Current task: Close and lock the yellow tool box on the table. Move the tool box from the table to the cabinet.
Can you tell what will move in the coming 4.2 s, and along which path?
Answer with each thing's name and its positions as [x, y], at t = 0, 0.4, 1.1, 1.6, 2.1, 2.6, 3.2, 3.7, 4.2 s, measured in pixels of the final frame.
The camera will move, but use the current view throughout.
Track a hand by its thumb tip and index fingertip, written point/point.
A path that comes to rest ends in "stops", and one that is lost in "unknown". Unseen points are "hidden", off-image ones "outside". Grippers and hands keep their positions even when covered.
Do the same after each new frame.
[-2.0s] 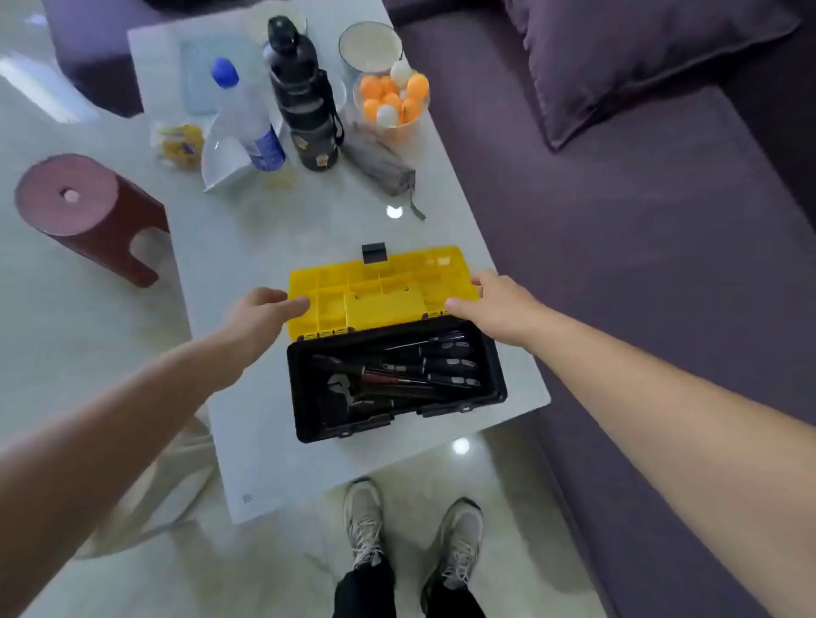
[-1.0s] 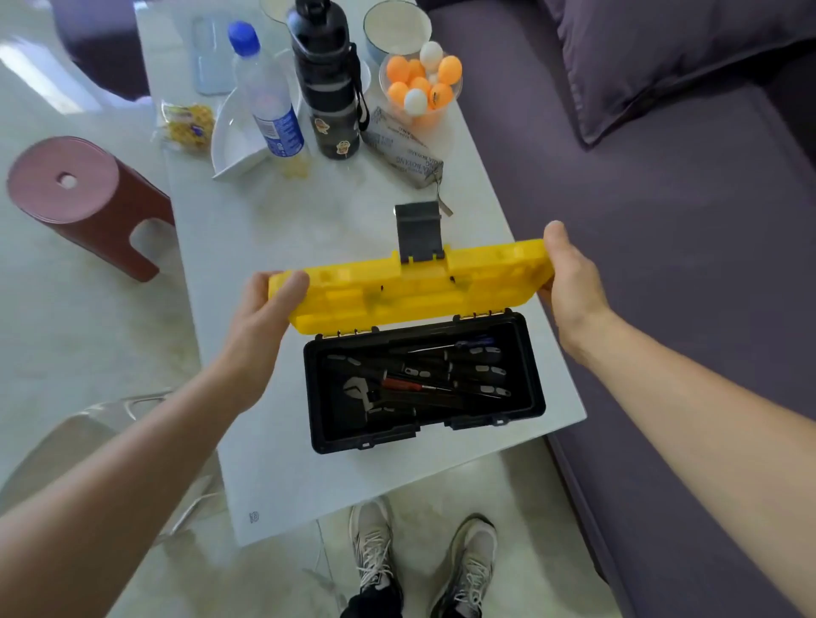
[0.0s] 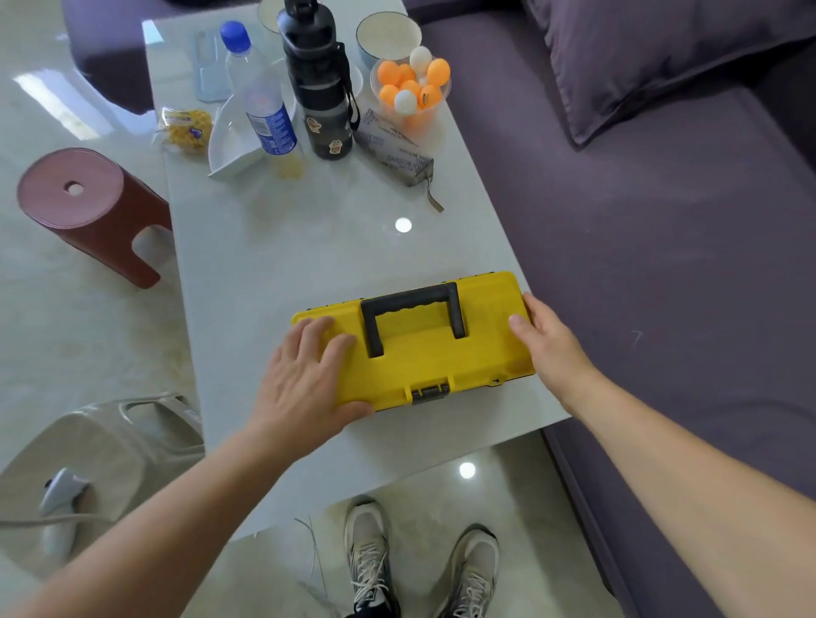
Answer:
yellow and black tool box: [414, 344] [420, 347] [419, 344] [419, 345] [419, 345] [413, 348] [411, 343] [410, 340] [600, 304]
left hand: [375, 414]/[347, 342] [413, 393]/[375, 288] [414, 397]/[380, 294] [412, 398]/[377, 295] [413, 396]/[379, 294] [329, 343]/[306, 350] [392, 307]/[392, 283] [439, 342]/[441, 337] outside/[720, 233]
right hand: [513, 313]/[521, 293] [495, 402]/[490, 408] [431, 368]/[425, 380] [424, 394]/[427, 418] [426, 390]/[424, 393] [499, 307]/[506, 309] [499, 291]/[509, 296] [501, 310]/[519, 306] [726, 281]/outside

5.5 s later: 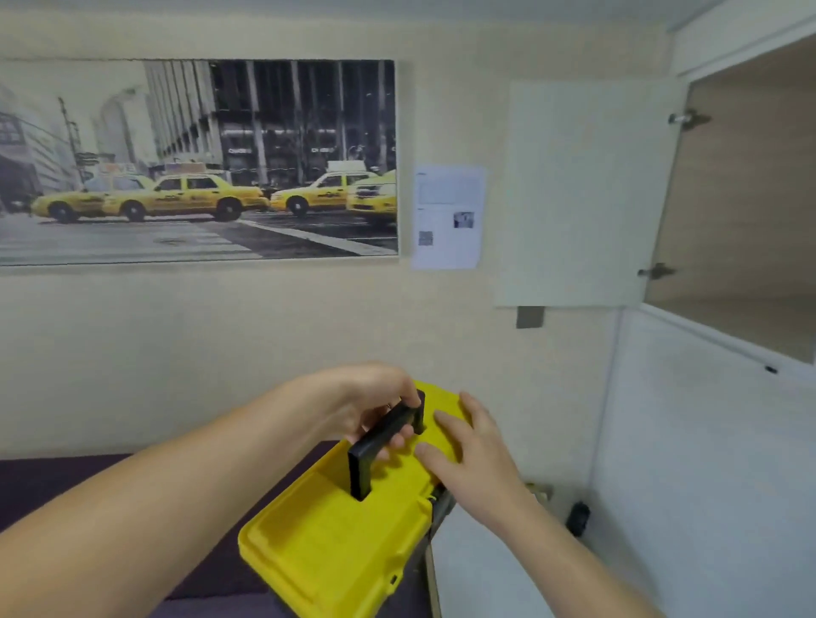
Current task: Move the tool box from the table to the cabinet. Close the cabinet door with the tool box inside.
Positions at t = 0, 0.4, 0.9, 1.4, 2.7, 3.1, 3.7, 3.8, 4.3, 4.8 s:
yellow and black tool box: [363, 510] [642, 373] [696, 277] [715, 263] [758, 271] [789, 275] [793, 285] stops
left hand: [415, 405]/[411, 431] [625, 324]/[625, 340] [727, 243]/[726, 252] [767, 238]/[763, 246] [731, 303]/[747, 270] [768, 302]/[790, 271] [656, 264]/[656, 238] [623, 251]/[619, 232] [515, 238]/[497, 225] [526, 233]/[519, 226]
right hand: [418, 441]/[434, 406] [639, 349]/[636, 329] [729, 264]/[741, 256] [743, 258]/[773, 250] [752, 297]/[767, 281] [792, 287]/[808, 275] [688, 258]/[693, 239] [657, 249]/[658, 230] [579, 236]/[576, 217] [586, 222]/[582, 201]

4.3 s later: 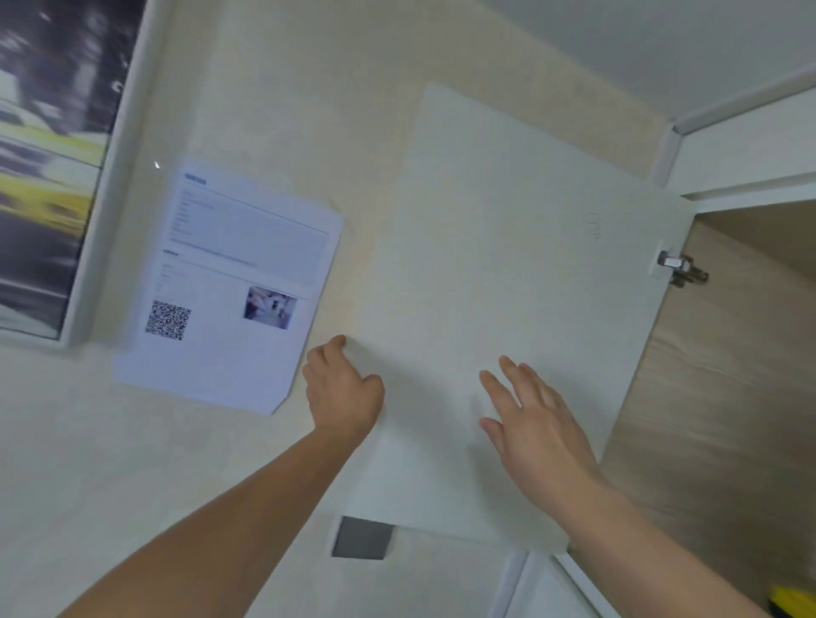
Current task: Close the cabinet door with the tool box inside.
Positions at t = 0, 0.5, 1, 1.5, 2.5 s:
white cabinet door: [504, 325] [526, 332] hidden outside outside
left hand: [364, 379]/[338, 340] [375, 387]/[370, 362] outside/[711, 570] outside outside
right hand: [488, 424]/[491, 379] [511, 415]/[512, 358] [809, 456]/[779, 332] outside outside

